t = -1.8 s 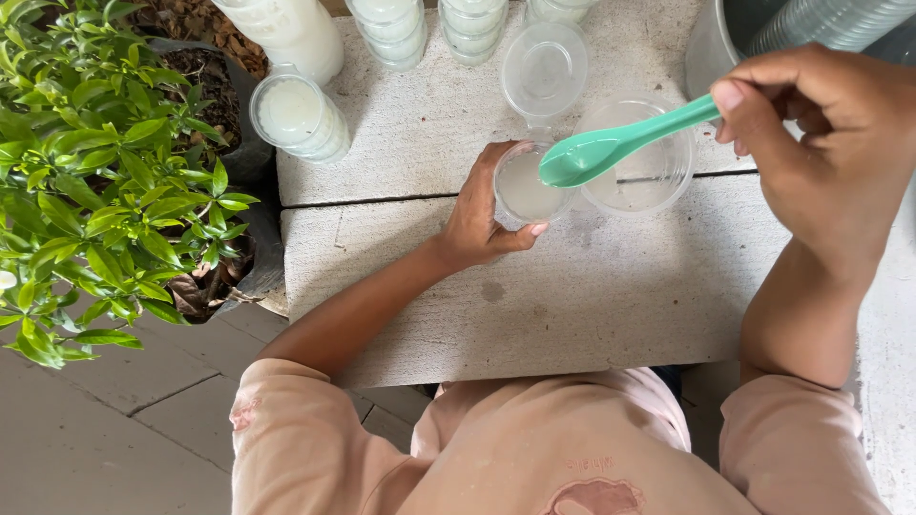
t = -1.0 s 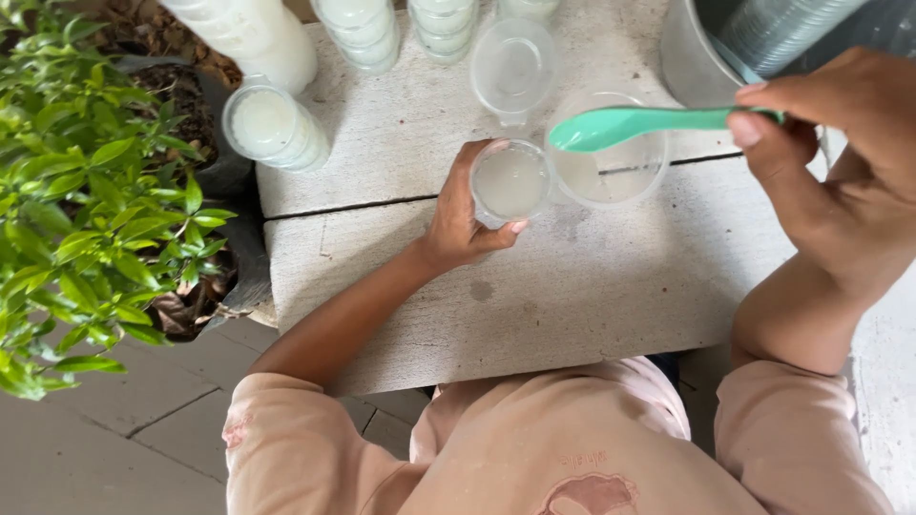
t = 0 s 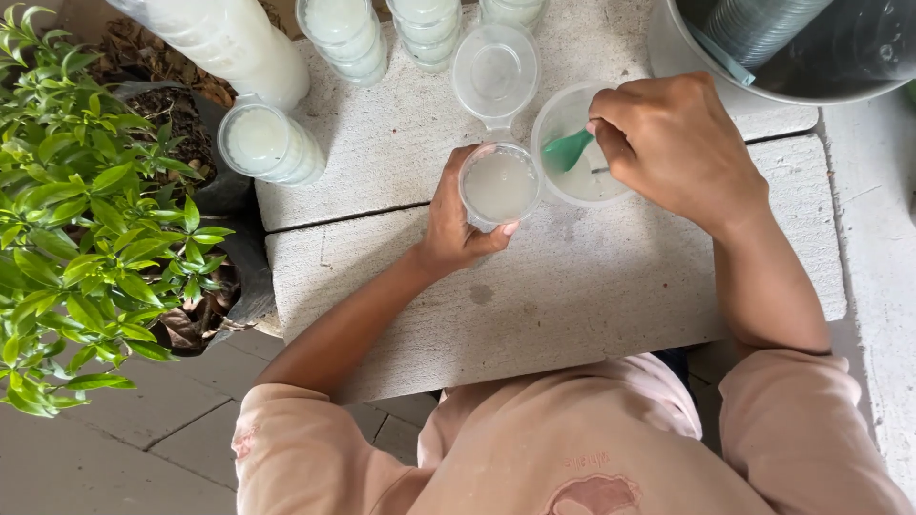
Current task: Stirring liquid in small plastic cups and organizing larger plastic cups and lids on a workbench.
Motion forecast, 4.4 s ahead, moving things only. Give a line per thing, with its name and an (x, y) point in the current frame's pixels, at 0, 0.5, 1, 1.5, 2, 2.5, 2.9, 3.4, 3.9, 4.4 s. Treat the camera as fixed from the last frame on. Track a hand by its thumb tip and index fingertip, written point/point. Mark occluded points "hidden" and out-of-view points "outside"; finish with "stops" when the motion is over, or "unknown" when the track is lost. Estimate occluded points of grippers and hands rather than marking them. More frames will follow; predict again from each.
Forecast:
green plastic spoon: (578, 143) (586, 143) (621, 122) (628, 123) (631, 122) (604, 122) (589, 139) (582, 156) (627, 117) (583, 139)
right hand: (609, 118)/(615, 138) (614, 96)/(599, 105) (669, 48)/(667, 48) (680, 44)/(676, 40) (686, 39)/(681, 39) (670, 38)/(671, 56) (678, 80)/(667, 116) (663, 174)/(654, 168) (731, 123)/(735, 142) (617, 116)/(609, 124)

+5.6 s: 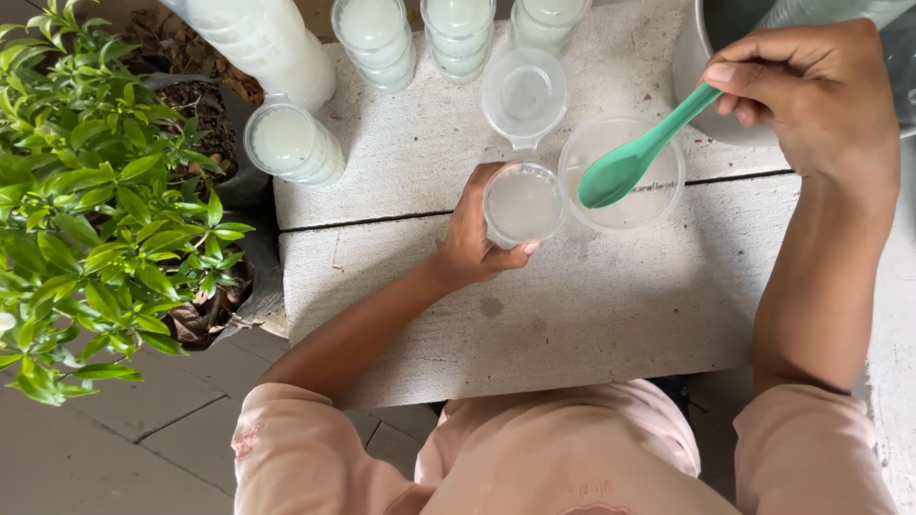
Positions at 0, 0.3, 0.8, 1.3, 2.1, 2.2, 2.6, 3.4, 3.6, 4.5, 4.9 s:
green plastic spoon: (650, 145) (649, 139) (639, 136) (618, 136) (623, 155) (618, 164) (621, 167) (612, 166) (612, 165) (652, 155) (663, 154)
small plastic cup with hinged lid: (522, 205) (525, 205) (525, 205) (525, 203) (526, 203) (525, 202) (525, 203) (527, 202) (536, 203) (573, 201) (542, 209)
left hand: (535, 244)/(510, 166) (536, 244)/(511, 166) (537, 246)/(513, 166) (537, 245)/(518, 168) (538, 244)/(517, 169) (538, 244)/(517, 167) (538, 243)/(517, 166) (540, 243)/(517, 166) (549, 244)/(526, 167) (583, 244)/(558, 165) (557, 249)/(525, 176)
right hand: (708, 66)/(708, 73) (709, 60)/(712, 65) (710, 55)/(710, 61) (694, 64)/(696, 73) (717, 118)/(704, 134) (710, 149)/(698, 141) (712, 158)/(706, 146) (638, 152)/(636, 164) (653, 140)/(639, 150) (680, 118)/(679, 129) (726, 79)/(728, 85)

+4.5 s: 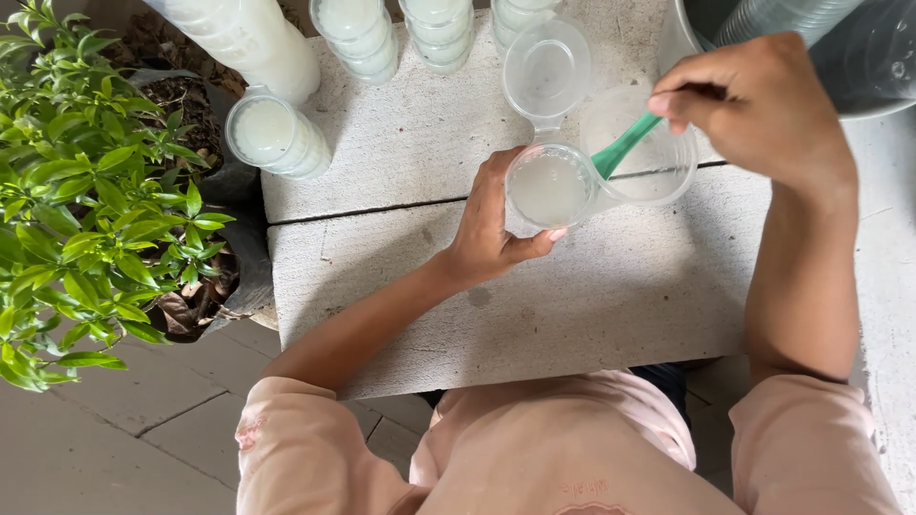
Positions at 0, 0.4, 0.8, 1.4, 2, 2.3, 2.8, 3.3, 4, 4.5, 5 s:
green plastic spoon: (628, 139) (640, 138) (649, 130) (606, 130) (594, 138) (583, 151) (654, 125) (584, 156) (574, 138) (578, 139) (582, 151)
small plastic cup with hinged lid: (550, 187) (519, 196) (502, 197) (503, 201) (503, 202) (502, 201) (504, 199) (503, 200) (502, 198) (477, 176) (480, 162)
large clear plastic cup: (637, 147) (637, 147) (637, 147) (637, 147) (637, 147) (637, 147) (637, 147) (637, 147) (586, 145) (580, 149) (584, 160)
left hand: (561, 231)/(533, 151) (535, 236)/(501, 163) (521, 235)/(485, 163) (519, 242)/(486, 165) (518, 243)/(489, 166) (519, 243)/(491, 165) (520, 242)/(487, 164) (519, 242)/(486, 166) (518, 239)/(482, 165) (494, 215)/(449, 153) (498, 196)/(458, 137)
right hand: (655, 100)/(655, 112) (700, 59)/(702, 65) (716, 47)/(717, 49) (674, 55)/(681, 68) (678, 88)/(675, 105) (667, 133)/(663, 134) (748, 98)/(746, 86) (609, 128)/(606, 133) (603, 111)/(599, 107) (606, 114)/(600, 110) (621, 125)/(617, 123)

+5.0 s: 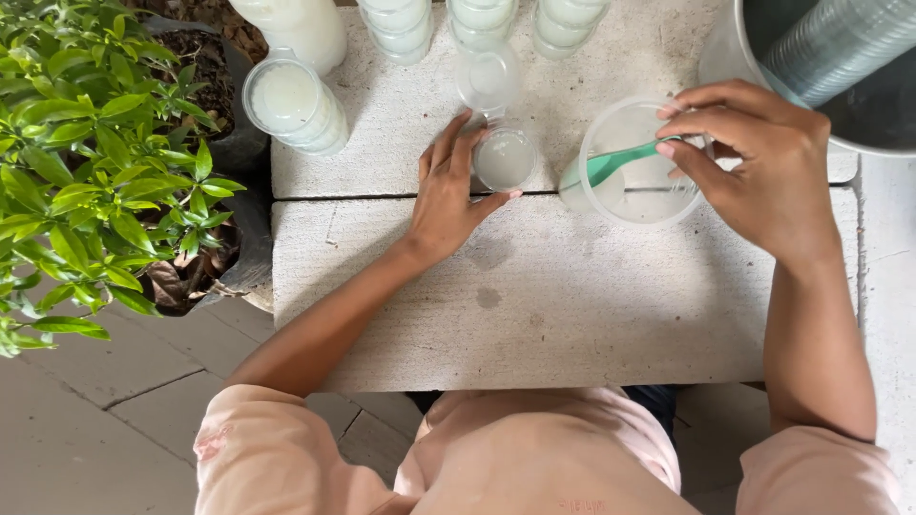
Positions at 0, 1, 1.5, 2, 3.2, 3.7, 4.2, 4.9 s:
green plastic spoon: (620, 157) (675, 185) (562, 199) (589, 182) (603, 187) (663, 175) (698, 146) (629, 138)
small plastic cup with hinged lid: (504, 159) (551, 147) stops
large clear plastic cup: (635, 166) (693, 192) (566, 227) (555, 200) (560, 194) (545, 178) (502, 106) (484, 98)
left hand: (518, 196)/(484, 130) (560, 228)/(513, 110) (523, 264)/(527, 182) (523, 237)/(504, 153) (526, 227)/(502, 139) (518, 211)/(495, 132) (487, 158)/(441, 85) (478, 153)/(424, 84)
right hand: (665, 135)/(662, 132) (728, 159)/(742, 152) (613, 190)/(618, 180) (649, 177)/(665, 169) (686, 167)/(688, 177) (766, 157)/(762, 171) (796, 139)/(801, 147) (705, 118)/(701, 126)

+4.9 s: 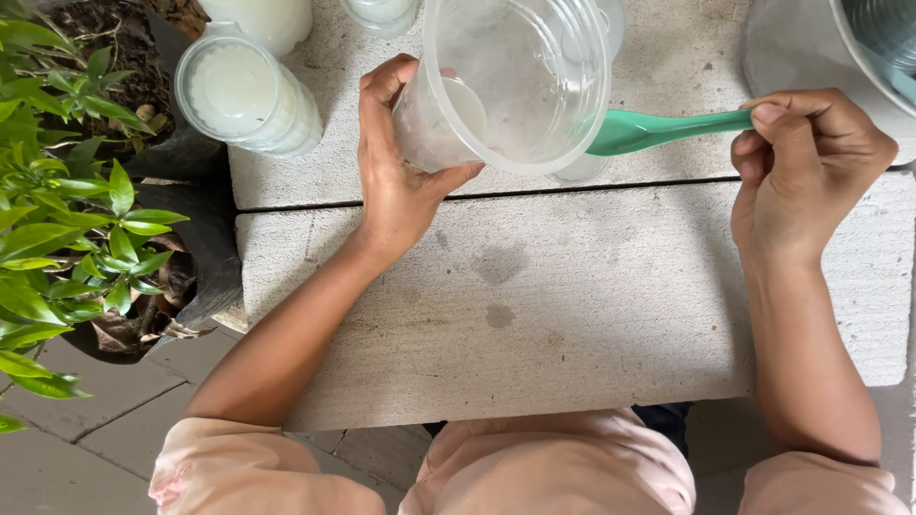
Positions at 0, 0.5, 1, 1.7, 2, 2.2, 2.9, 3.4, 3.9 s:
green plastic spoon: (666, 127) (665, 131) (658, 138) (643, 159) (657, 149) (751, 128) (608, 180) (619, 175) (684, 163)
large clear plastic cup: (494, 89) (496, 88) (492, 85) (488, 84) (493, 85) (507, 95) (567, 182) (572, 186) (556, 158)
left hand: (485, 155)/(413, 70) (485, 157)/(412, 70) (484, 152)/(411, 68) (483, 154)/(409, 68) (484, 153)/(408, 69) (482, 149)/(416, 71) (518, 186)/(488, 120) (520, 182)/(489, 122) (515, 178)/(473, 106)
right hand: (765, 101)/(760, 112) (759, 112)/(754, 120) (754, 129)/(746, 133) (689, 203)/(687, 193) (758, 166)/(733, 173) (874, 140)/(878, 157) (703, 201)/(703, 190) (725, 162)/(719, 171) (801, 153)/(804, 173)

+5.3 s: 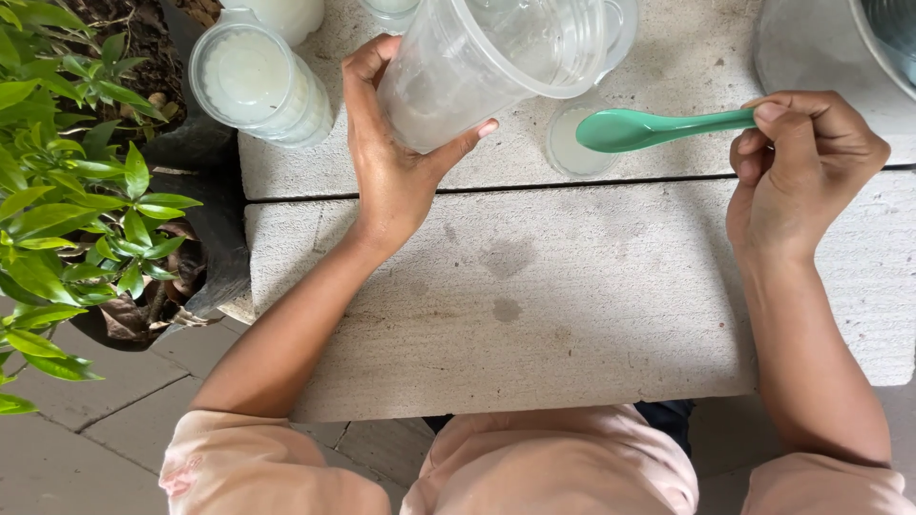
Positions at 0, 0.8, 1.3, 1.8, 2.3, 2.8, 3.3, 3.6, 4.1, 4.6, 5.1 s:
green plastic spoon: (670, 126) (667, 132) (662, 139) (644, 155) (686, 134) (726, 132) (629, 170) (621, 171) (638, 169) (726, 129) (696, 122)
large clear plastic cup: (487, 60) (487, 61) (486, 59) (484, 60) (485, 60) (542, 113) (573, 172) (577, 178) (575, 172) (537, 109) (487, 57)
left hand: (493, 125)/(396, 48) (494, 128)/(399, 52) (490, 126)/(397, 50) (490, 128)/(395, 50) (493, 126)/(397, 50) (500, 170)/(462, 75) (515, 184)/(497, 105) (515, 184)/(504, 113) (518, 182)/(501, 109) (492, 157)/(449, 70) (490, 123)/(399, 44)
right hand: (768, 111)/(762, 112) (765, 122)/(760, 131) (759, 144)/(739, 155) (683, 217)/(686, 201) (808, 155)/(791, 150) (852, 145)/(855, 149) (734, 174)/(728, 173) (719, 172)/(712, 171) (740, 148)/(744, 157) (851, 127)/(854, 144) (806, 105)/(806, 122)

